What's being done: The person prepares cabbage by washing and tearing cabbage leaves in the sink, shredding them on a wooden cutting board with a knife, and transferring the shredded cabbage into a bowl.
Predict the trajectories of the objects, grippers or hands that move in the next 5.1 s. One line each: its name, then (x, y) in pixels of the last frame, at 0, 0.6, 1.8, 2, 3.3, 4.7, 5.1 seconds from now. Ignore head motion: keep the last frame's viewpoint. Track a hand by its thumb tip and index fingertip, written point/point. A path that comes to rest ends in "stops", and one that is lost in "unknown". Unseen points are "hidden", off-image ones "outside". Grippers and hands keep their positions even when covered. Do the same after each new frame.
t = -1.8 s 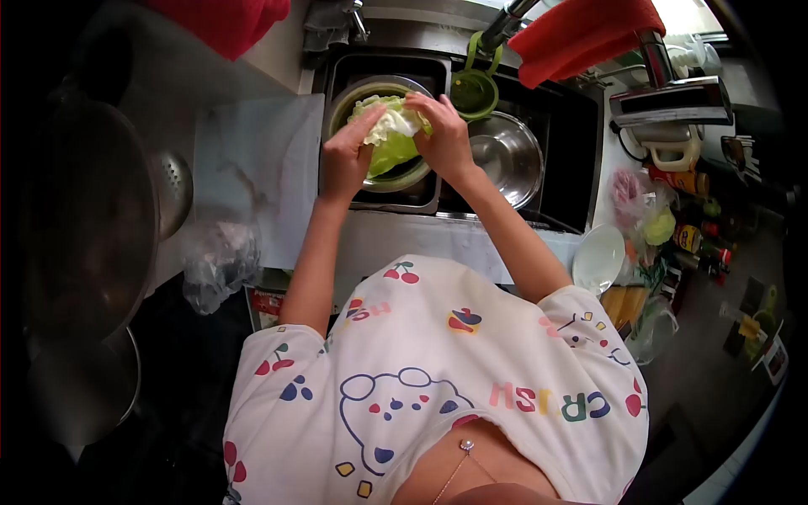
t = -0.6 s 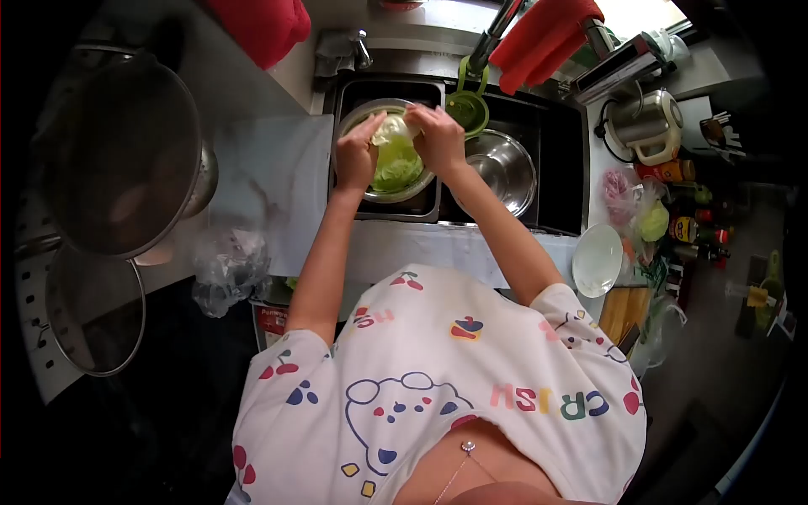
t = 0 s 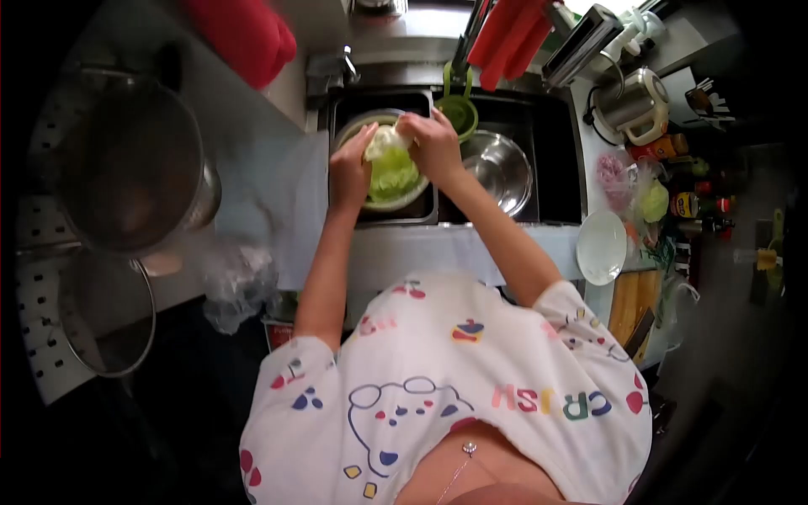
green cabbage leaves: (389, 154) (469, 188) (621, 296) (625, 299) (629, 322) stops
steel cleaver knife: (638, 333) (638, 333) (642, 340) (640, 339) (652, 323) (641, 319) (637, 318)
left hand: (361, 149)/(376, 124) (451, 162)/(445, 168) (633, 279)/(635, 270) (633, 287)/(633, 279) (633, 304)/(630, 296) stops
right hand: (411, 134)/(401, 125) (489, 172)/(497, 148) (623, 358)/(631, 362) (621, 356)/(626, 362) (639, 348)/(642, 346) (631, 343)/(632, 342) (626, 342)/(628, 341)

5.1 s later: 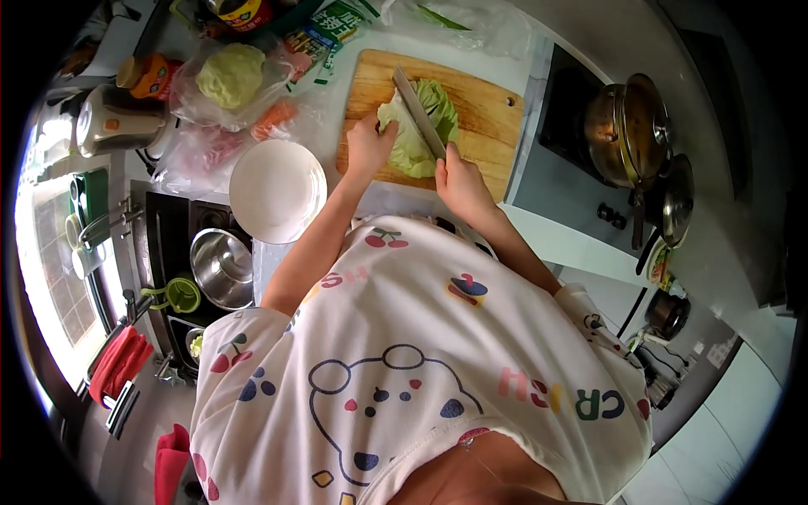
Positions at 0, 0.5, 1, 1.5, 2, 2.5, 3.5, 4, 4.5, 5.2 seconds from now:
green cabbage leaves: (418, 129) (421, 128) (423, 131) (421, 134) (415, 134) (452, 123) (455, 129) (386, 117) (390, 125) (382, 130)
steel cleaver knife: (420, 114) (418, 108) (439, 129) (435, 141) (434, 139) (513, 126) (495, 127) (496, 124) (465, 128) (439, 124)
left hand: (395, 123)/(385, 123) (400, 126)/(385, 124) (400, 126)/(384, 123) (399, 127)/(384, 122) (394, 126)/(381, 119) (453, 108)/(443, 98) (457, 112)/(444, 90) (421, 136)/(446, 116) (434, 149)/(439, 140) (433, 145)/(439, 138)
right hand: (439, 164)/(446, 148) (435, 155)/(443, 147) (459, 179)/(470, 166) (455, 194)/(462, 184) (450, 191)/(457, 184) (504, 181)/(510, 182) (490, 176)/(498, 181) (492, 175)/(502, 178) (485, 180)/(489, 171) (467, 169)/(471, 164)

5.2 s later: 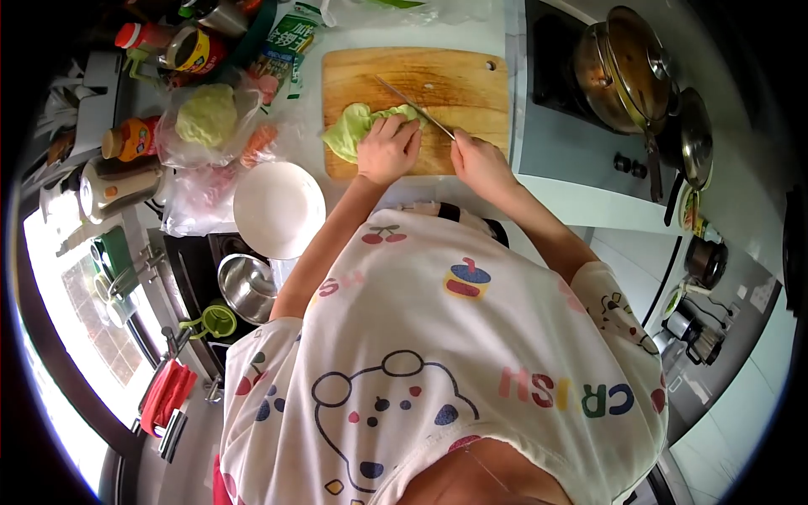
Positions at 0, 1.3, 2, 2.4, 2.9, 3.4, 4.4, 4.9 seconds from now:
right hand: (455, 147)/(460, 142) (455, 148)/(461, 147) (452, 152)/(458, 151) (452, 144)/(460, 144) (457, 160)/(464, 161) (441, 141)/(449, 144) (446, 156)/(452, 152) (451, 155)/(459, 156)

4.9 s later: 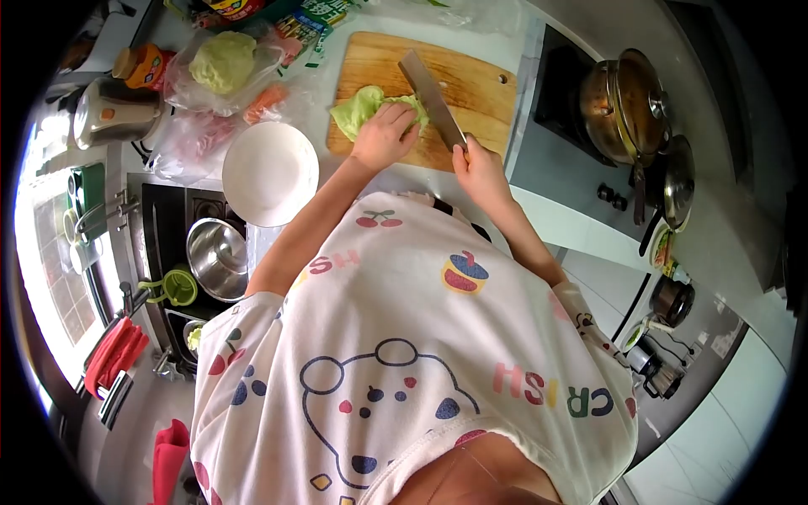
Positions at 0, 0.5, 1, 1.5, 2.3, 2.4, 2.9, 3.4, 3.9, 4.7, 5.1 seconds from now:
steel cleaver knife: (432, 101) (428, 108) (418, 95) (427, 107) (425, 95) (432, 96) (430, 111) (417, 95) (424, 109) (424, 95) (423, 110)
right hand: (456, 149)/(463, 152) (454, 155)/(460, 156) (443, 142)/(447, 140) (452, 156)/(458, 155) (446, 137)/(452, 139) (452, 139)/(458, 143) (457, 156)/(466, 162) (443, 136)/(450, 141) (454, 155)/(462, 159) (448, 140)/(456, 145) (453, 156)/(459, 160)

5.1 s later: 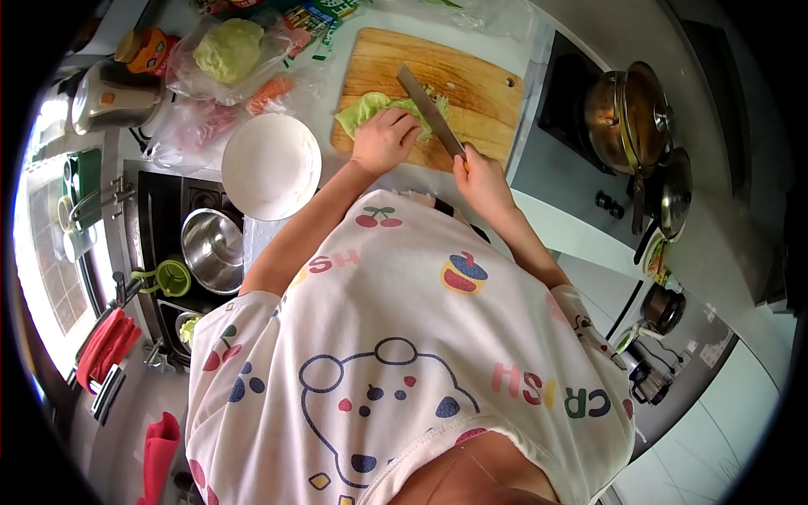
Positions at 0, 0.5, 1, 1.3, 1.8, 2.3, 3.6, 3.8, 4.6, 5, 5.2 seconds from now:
steel cleaver knife: (431, 110) (418, 96) (426, 108) (431, 113) (428, 101) (425, 113) (420, 107) (424, 97) (423, 112) (425, 100) (440, 97)
left hand: (416, 129)/(414, 125) (417, 129)/(414, 122) (417, 130)/(411, 119) (417, 130)/(412, 119) (416, 129)/(409, 123) (416, 129)/(410, 122) (415, 130)/(411, 125) (414, 131)/(410, 126) (411, 128)/(410, 126) (411, 135)/(414, 124) (401, 145)/(413, 121)
right hand: (458, 158)/(464, 162) (445, 141)/(451, 145) (454, 155)/(462, 160) (458, 157)/(465, 163) (455, 149)/(463, 155) (454, 159)/(461, 162) (446, 150)/(454, 155) (446, 142)/(453, 148) (451, 158)/(458, 164) (444, 143)/(451, 148) (453, 142)/(459, 146)

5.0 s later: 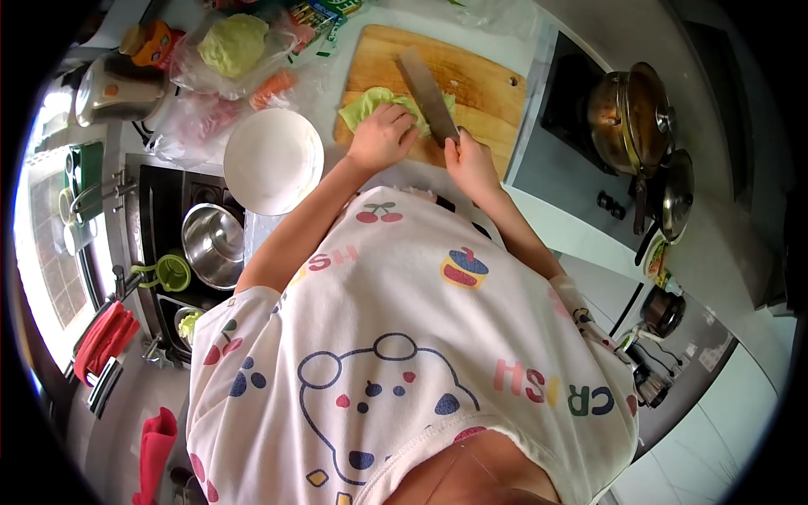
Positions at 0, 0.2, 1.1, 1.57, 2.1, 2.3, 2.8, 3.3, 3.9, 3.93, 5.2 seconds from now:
right hand: (447, 140)/(454, 145) (455, 139)/(462, 144) (464, 152)/(467, 139) (452, 138)/(456, 128) (463, 151)/(466, 142) (463, 154)/(466, 141) (454, 144)/(458, 136) (462, 150)/(466, 145) (457, 145)/(460, 142) (455, 145)/(459, 142) (450, 147)/(457, 149)

